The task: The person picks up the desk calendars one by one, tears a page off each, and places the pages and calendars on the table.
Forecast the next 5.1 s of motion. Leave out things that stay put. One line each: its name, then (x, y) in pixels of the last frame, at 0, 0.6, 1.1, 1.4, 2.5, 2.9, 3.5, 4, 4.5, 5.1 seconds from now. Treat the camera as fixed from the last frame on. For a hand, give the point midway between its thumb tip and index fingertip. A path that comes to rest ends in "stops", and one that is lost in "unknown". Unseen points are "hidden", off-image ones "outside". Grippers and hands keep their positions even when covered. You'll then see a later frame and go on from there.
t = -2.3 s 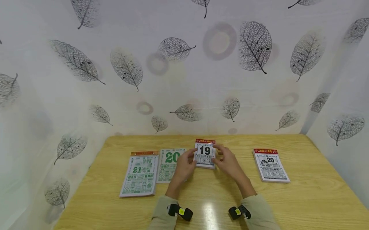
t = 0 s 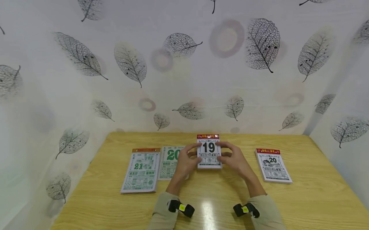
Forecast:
small red-topped tear-off calendar: (209, 151) (209, 150) (205, 148) (205, 147) (207, 147) (208, 148) (210, 149) (212, 153) (213, 155) (214, 160)
calendar page with black 19: (209, 153) (209, 152) (205, 150) (205, 149) (207, 149) (208, 149) (210, 148) (211, 146) (214, 144) (224, 140)
left hand: (201, 152) (200, 148) (196, 140) (195, 138) (194, 136) (196, 137) (199, 138) (200, 138) (202, 140) (206, 145)
right hand: (217, 151) (217, 150) (214, 148) (214, 147) (206, 165) (210, 163) (211, 160) (219, 152) (225, 146) (226, 149)

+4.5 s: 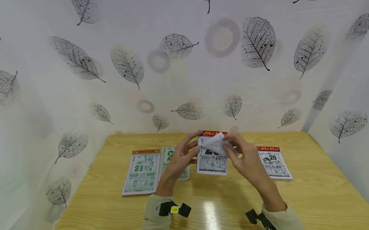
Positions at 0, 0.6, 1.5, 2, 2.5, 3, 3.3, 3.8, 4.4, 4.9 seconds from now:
small red-topped tear-off calendar: (213, 154) (213, 159) (217, 161) (217, 161) (217, 161) (216, 159) stops
calendar page with black 19: (213, 143) (223, 139) (227, 142) (229, 141) (233, 140) (233, 139) (233, 140) (238, 138) (246, 135) (250, 133)
left hand: (201, 139) (205, 144) (208, 146) (207, 145) (207, 146) (206, 145) (205, 145) stops
right hand: (224, 145) (225, 147) (231, 139) (235, 136) (237, 135) (240, 135) (241, 136) (244, 134) (254, 132) (257, 131)

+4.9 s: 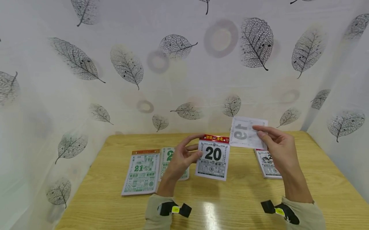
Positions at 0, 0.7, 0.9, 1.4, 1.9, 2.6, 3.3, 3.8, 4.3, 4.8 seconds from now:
small red-topped tear-off calendar: (213, 157) (208, 152) (208, 153) (209, 154) (207, 155) (207, 162) stops
calendar page with black 19: (248, 133) (257, 132) (254, 133) (245, 136) (238, 140) (235, 144) (229, 152) (227, 155) (228, 160) (227, 162)
left hand: (203, 145) (196, 140) (197, 140) (199, 142) (196, 144) (196, 151) (196, 154) stops
right hand: (256, 130) (264, 129) (262, 131) (253, 133) (247, 136) (243, 137) (233, 149) (228, 163) (227, 172) (226, 174)

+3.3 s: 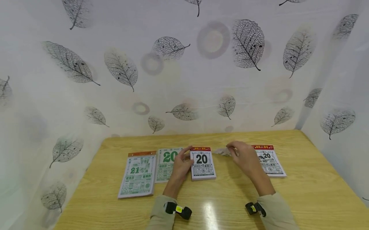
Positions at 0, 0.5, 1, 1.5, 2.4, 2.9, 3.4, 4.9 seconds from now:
calendar page with black 19: (223, 151) (221, 154) (223, 159) (222, 161) stops
left hand: (192, 154) (193, 155) (193, 155) (193, 155) (196, 153) (197, 150) (210, 150) (245, 156)
right hand: (228, 149) (224, 163) (222, 172) (221, 174) (228, 163) (233, 158) (244, 155) (261, 153)

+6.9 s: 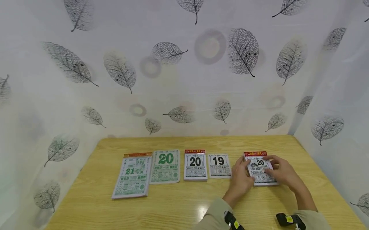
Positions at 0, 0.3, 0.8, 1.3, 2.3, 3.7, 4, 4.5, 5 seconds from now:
larger red-topped illustrated calendar: (260, 169) (261, 168) (260, 167) (260, 165) (256, 162) (240, 157) (233, 155) (222, 153) (216, 152)
left hand: (252, 170) (251, 169) (251, 167) (251, 163) (246, 161) (227, 155) (220, 153) (209, 150) (203, 148)
right hand: (265, 165) (265, 165) (265, 163) (265, 161) (262, 158) (246, 152) (241, 150) (231, 150) (225, 149)

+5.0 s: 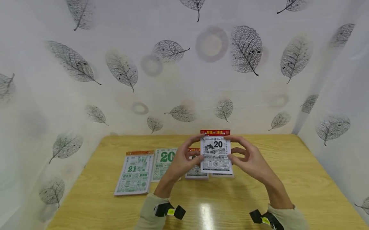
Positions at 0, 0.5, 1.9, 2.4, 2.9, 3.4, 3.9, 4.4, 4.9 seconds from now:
larger red-topped illustrated calendar: (216, 152) (211, 152) (202, 146) (201, 145) (203, 146) (204, 148) (207, 150) (208, 153) (210, 158)
left hand: (204, 147) (200, 146) (190, 140) (189, 140) (191, 140) (193, 141) (196, 142) (198, 143) (199, 144)
right hand: (227, 148) (222, 148) (204, 162) (205, 165) (208, 164) (210, 163) (212, 156) (210, 159) (217, 155)

